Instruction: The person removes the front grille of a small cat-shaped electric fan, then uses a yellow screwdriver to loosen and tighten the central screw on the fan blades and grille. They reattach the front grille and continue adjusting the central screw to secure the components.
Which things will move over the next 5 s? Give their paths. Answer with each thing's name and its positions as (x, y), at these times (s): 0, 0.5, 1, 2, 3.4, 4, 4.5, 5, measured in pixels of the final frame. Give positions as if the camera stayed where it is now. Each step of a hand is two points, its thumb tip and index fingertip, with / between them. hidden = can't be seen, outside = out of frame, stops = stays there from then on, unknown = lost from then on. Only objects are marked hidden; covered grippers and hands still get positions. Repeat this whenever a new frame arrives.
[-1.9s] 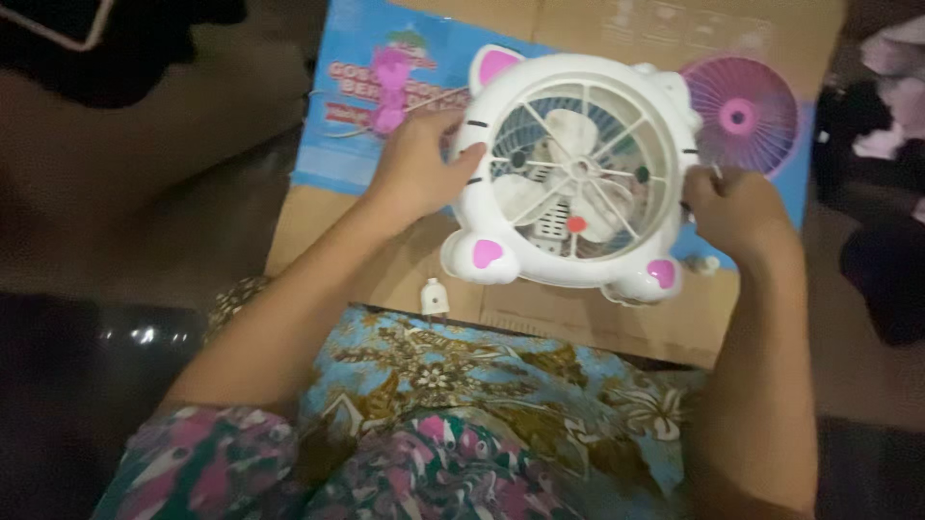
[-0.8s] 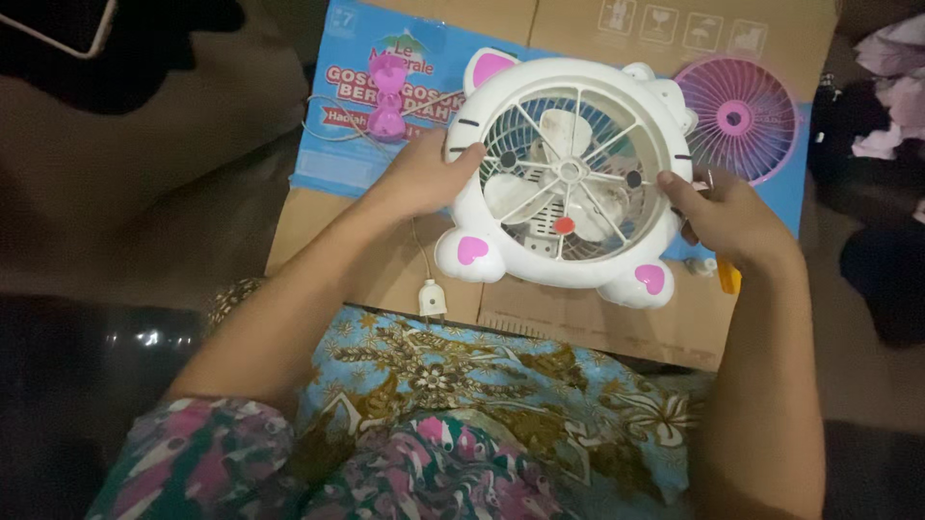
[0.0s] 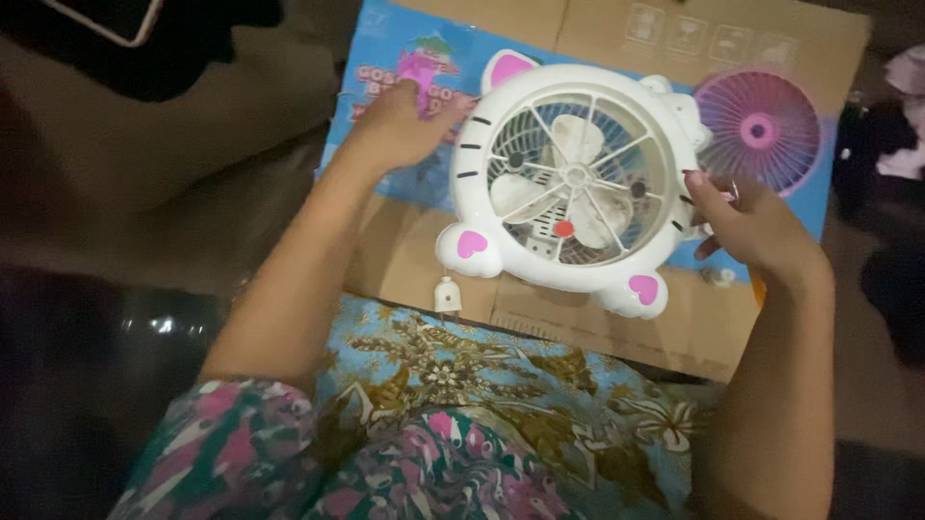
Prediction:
pink plastic bow: (418, 79) (418, 79) (418, 79) (666, 76) (670, 107) (670, 103) (666, 109) (660, 111)
left hand: (465, 105)/(418, 99) (466, 120)/(432, 98) (412, 94)/(379, 75) (618, 53)/(605, 72) (663, 75)/(648, 60) (656, 81)/(626, 73) (651, 88)/(621, 79) (647, 92)/(610, 83)
right hand: (695, 179)/(694, 191) (767, 174)/(783, 178) (747, 168)/(788, 150) (733, 132)/(771, 88) (690, 103)/(682, 97) (691, 103)/(683, 107) (696, 114)/(686, 134) (680, 129)/(680, 176)

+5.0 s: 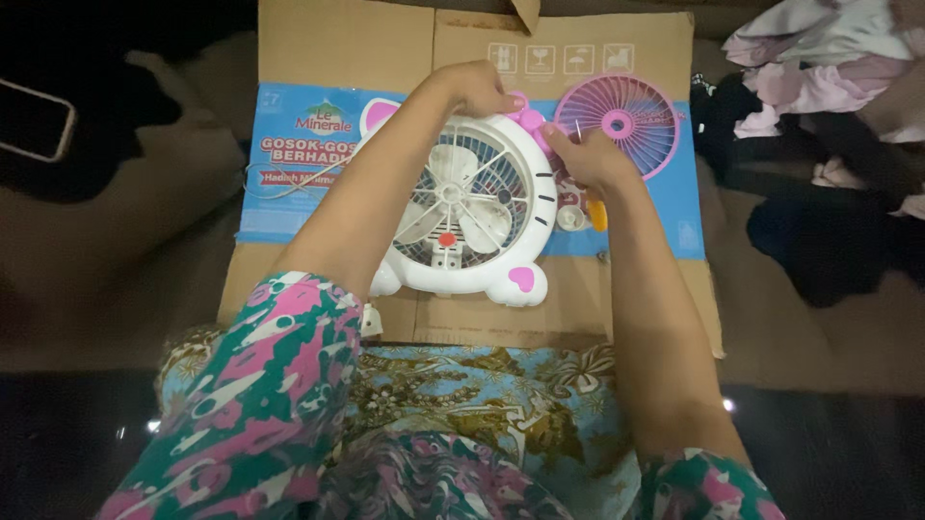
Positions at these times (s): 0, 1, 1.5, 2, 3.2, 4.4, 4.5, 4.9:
white cat-shaped fan: (451, 195) (459, 193) (467, 195) (465, 209) (455, 189) (443, 176) stops
left hand: (520, 108)/(494, 109) (373, 153)/(376, 157) (379, 159)/(380, 163) (76, 62)/outside (233, 73)/(142, 30) (375, 161)/(350, 145) stops
right hand: (545, 130)/(565, 169) (528, 176)/(549, 191) (542, 170)/(559, 187) (534, 181)/(550, 205) (527, 165)/(547, 193) (507, 179)/(533, 162) (513, 179)/(537, 168) (515, 178)/(540, 168)

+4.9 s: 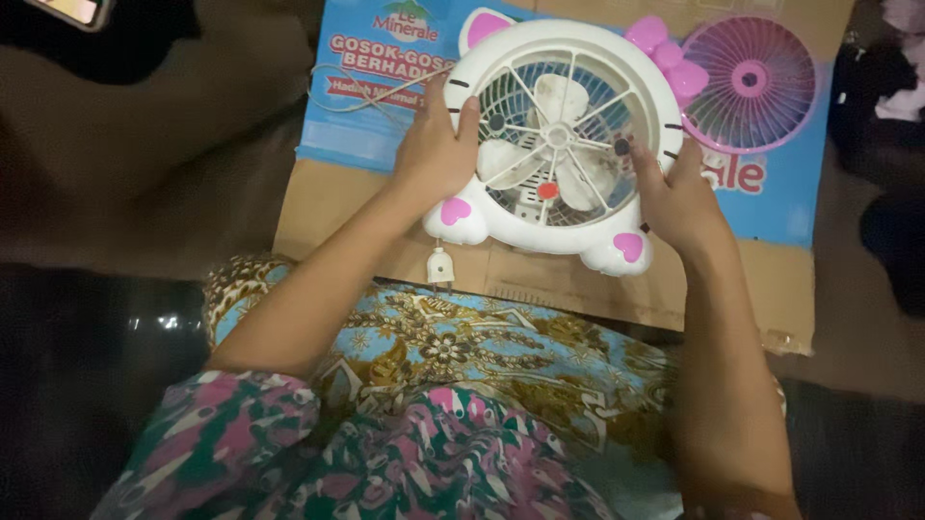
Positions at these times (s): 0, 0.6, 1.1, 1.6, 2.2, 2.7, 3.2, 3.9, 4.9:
white cat-shaped fan: (558, 137) (550, 145) (579, 157) (589, 151) (567, 151) stops
round pink grille: (749, 79) (749, 79) (748, 91) (817, 59) (573, 131) (585, 53) (593, 104) (584, 137) (575, 137)
left hand: (473, 103)/(437, 70) (486, 102)/(417, 71) (497, 92)/(421, 57) (498, 78)/(426, 49) (511, 82)/(534, 91) (513, 93)/(515, 63) (493, 90)/(493, 75) (505, 149)/(466, 150) (530, 200)/(532, 111)
right hand: (639, 151)/(663, 142) (685, 153)/(675, 176) (701, 133)/(724, 119) (727, 110)/(807, 60) (559, 248)/(570, 136) (628, 153)/(685, 94) (661, 154)/(690, 96) (648, 156)/(671, 120) (602, 200)/(637, 140)

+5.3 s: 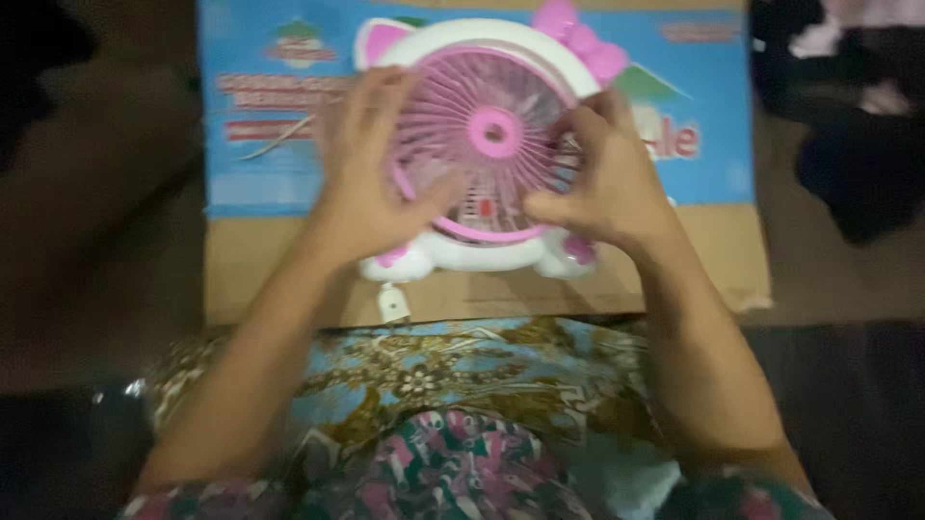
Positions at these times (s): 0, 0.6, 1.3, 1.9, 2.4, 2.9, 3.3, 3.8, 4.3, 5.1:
round pink grille: (494, 133) (716, 91) (718, 83) (739, 72) (704, 63) stops
small white plastic spindle: (665, 206) (665, 206) (665, 206) (665, 206) (665, 206) (584, 169) (486, 124) (467, 125) (478, 123) (484, 131)
left hand: (462, 187)/(417, 83) (418, 156)/(401, 82) (417, 154)/(400, 84) (416, 150)/(412, 89) (413, 149)/(408, 90) (421, 140)/(403, 78) (450, 177)/(429, 101) (447, 181)/(437, 123) (455, 183)/(439, 130) (455, 185)/(447, 129)
right hand: (530, 201)/(554, 125) (713, 111)/(725, 121) (677, 149)/(697, 131) (692, 129)/(714, 116) (683, 149)/(703, 137) (680, 163)/(698, 148) (495, 134)/(508, 99) (469, 132)/(475, 103) (473, 125)/(482, 109) (585, 72)/(600, 47)

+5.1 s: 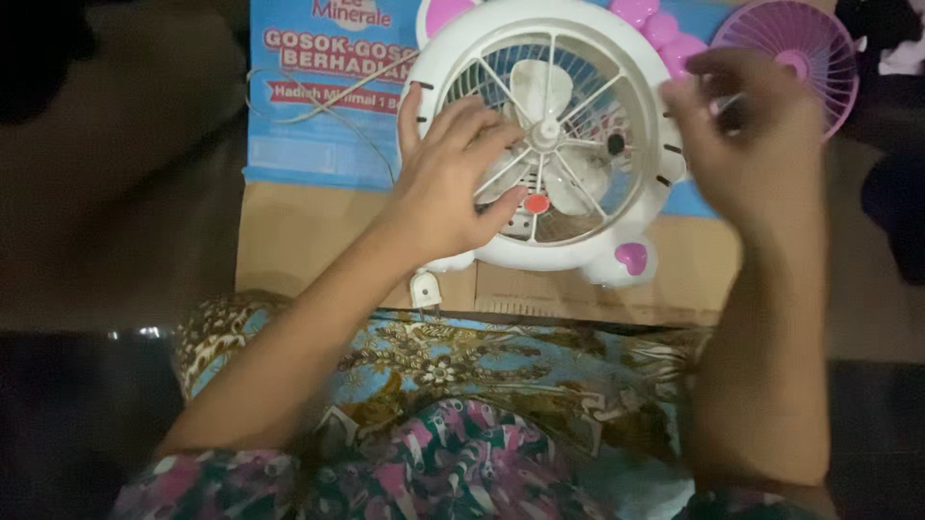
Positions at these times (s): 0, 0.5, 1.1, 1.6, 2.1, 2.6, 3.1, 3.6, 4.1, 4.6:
round white plastic cap: (678, 188) (678, 188) (681, 176) (663, 191) (705, 193) (722, 163) (723, 152) (716, 143) stops
left hand: (517, 196)/(517, 138) (513, 179)/(515, 127) (514, 171)/(514, 123) (521, 175)/(519, 128) (519, 179)/(519, 133) (517, 182)/(512, 141) (522, 183)/(519, 137) (525, 180)/(517, 138) (526, 187)/(524, 137) (520, 198)/(519, 142)
right hand: (673, 96)/(692, 72) (751, 154)/(756, 149) (681, 200)/(704, 160) (642, 198)/(662, 158) (699, 211)/(728, 176) (706, 171)/(736, 144) (720, 165)/(755, 133) (699, 197)/(705, 188) (728, 161)/(737, 162) (577, 142)/(579, 129)

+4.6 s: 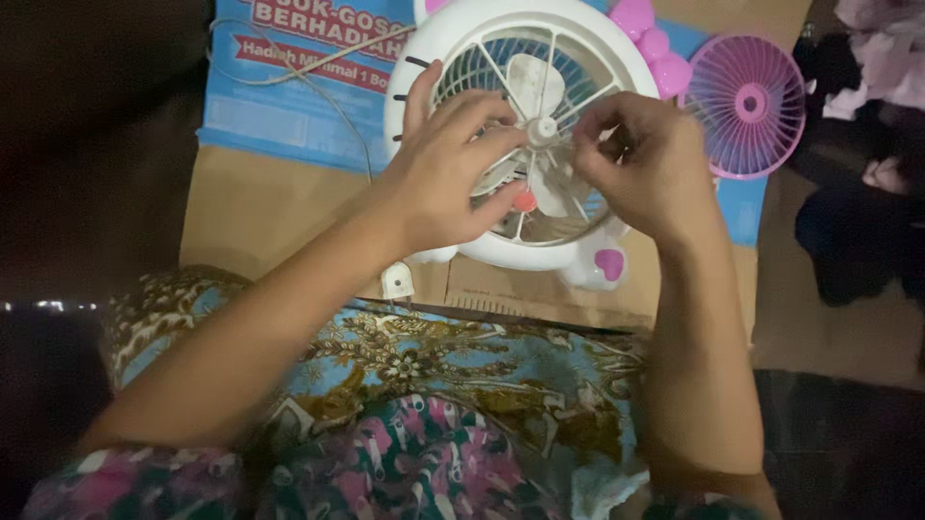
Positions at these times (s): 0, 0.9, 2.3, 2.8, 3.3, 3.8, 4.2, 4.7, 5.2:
yellow screwdriver: (685, 240) (685, 240) (565, 142) (650, 91) (627, 100) (631, 95) (618, 94) (615, 94) (631, 88)
left hand: (519, 196)/(526, 137) (518, 186)/(523, 145) (515, 82)/(518, 82) (552, 182)/(567, 132) stops
right hand: (582, 145)/(585, 132) (575, 149)/(577, 146) (623, 177)/(615, 112) (702, 95)/(708, 86) (668, 101)/(678, 87) (657, 97)/(696, 63) (692, 95)/(696, 43) (664, 91)/(720, 27) (635, 88)/(684, 57)

